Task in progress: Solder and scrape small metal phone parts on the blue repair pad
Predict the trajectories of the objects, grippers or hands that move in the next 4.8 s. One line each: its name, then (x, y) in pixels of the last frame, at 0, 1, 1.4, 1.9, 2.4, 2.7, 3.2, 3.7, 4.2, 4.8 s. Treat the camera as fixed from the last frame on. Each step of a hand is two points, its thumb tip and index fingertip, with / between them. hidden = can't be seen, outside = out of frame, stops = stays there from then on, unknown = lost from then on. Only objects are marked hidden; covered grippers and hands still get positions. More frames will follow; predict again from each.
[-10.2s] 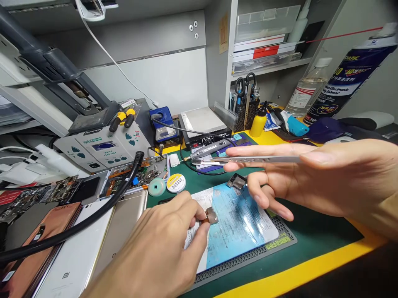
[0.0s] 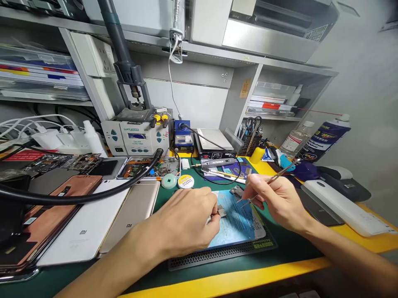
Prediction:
silver metal tweezers: (269, 183) (236, 186) (234, 192) (242, 187) (242, 186) (240, 188) (239, 190) stops
right hand: (248, 176)/(244, 203) (252, 146)/(237, 191) (243, 159)/(244, 196) (257, 148)/(255, 192) (255, 151)/(255, 194) (252, 153)/(256, 195) (247, 161)/(256, 197) (244, 163)/(256, 200) (246, 162)/(259, 200) (249, 163)/(262, 200)

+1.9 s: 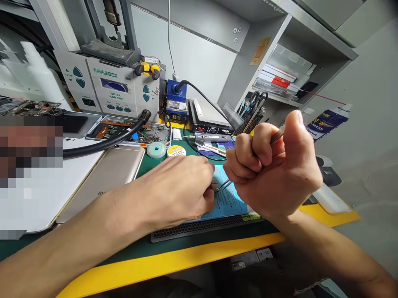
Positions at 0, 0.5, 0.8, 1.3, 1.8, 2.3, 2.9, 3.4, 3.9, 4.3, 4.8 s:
right hand: (290, 105)/(274, 162) (284, 111)/(273, 164) (279, 112)/(274, 166) (274, 120)/(276, 168) (272, 121)/(277, 171) (276, 119)/(279, 171) (283, 119)/(283, 172) (283, 120)/(283, 170) (295, 119)/(287, 170) (290, 119)/(285, 170) (294, 107)/(281, 169)

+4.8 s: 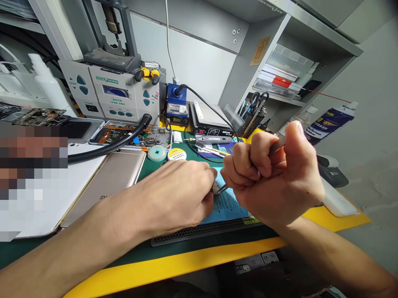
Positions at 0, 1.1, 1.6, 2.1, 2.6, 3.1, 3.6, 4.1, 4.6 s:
right hand: (289, 113)/(279, 174) (304, 110)/(270, 179) (303, 104)/(274, 173) (312, 100)/(273, 173) (308, 101)/(270, 171) (302, 103)/(269, 171) (308, 104)/(270, 171) (302, 105)/(270, 170) (294, 107)/(267, 169)

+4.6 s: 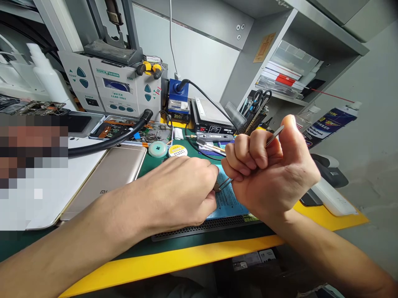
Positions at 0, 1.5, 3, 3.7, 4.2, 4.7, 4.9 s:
silver metal tweezers: (251, 157) (267, 170) (263, 174) (269, 177) (270, 180) (268, 176) (268, 176)
right hand: (302, 103)/(271, 166) (239, 193)/(232, 188) (237, 191)/(243, 188) (237, 189)/(243, 190) (239, 189)/(243, 194) (237, 186)/(244, 189) (235, 188)/(244, 189)

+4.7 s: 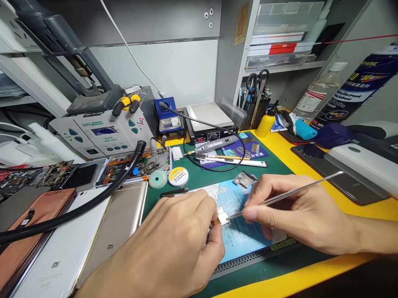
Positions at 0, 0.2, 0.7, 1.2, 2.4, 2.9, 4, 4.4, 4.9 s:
silver metal tweezers: (283, 196) (283, 197) (288, 201) (290, 203) (288, 201) (287, 201) (286, 198) (280, 186) (311, 156)
right hand: (244, 218)/(255, 218) (242, 220)/(254, 218) (244, 221)/(254, 224) (247, 223)/(255, 225) (246, 220)/(255, 225) (246, 220)/(255, 225) (245, 215)/(253, 222) (247, 213)/(259, 206) (268, 164)/(277, 170)

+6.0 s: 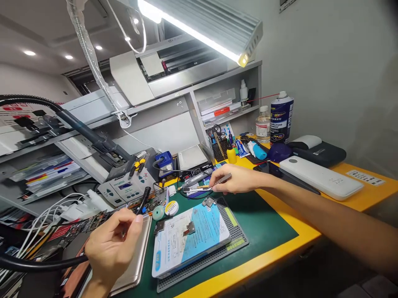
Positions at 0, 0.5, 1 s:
silver metal tweezers: (218, 182) (223, 186) (231, 195)
left hand: (139, 216)/(138, 227) (137, 249)/(134, 266) (140, 271)/(134, 291)
right hand: (212, 190)/(212, 190) (222, 198)/(220, 195) (227, 194)/(225, 191)

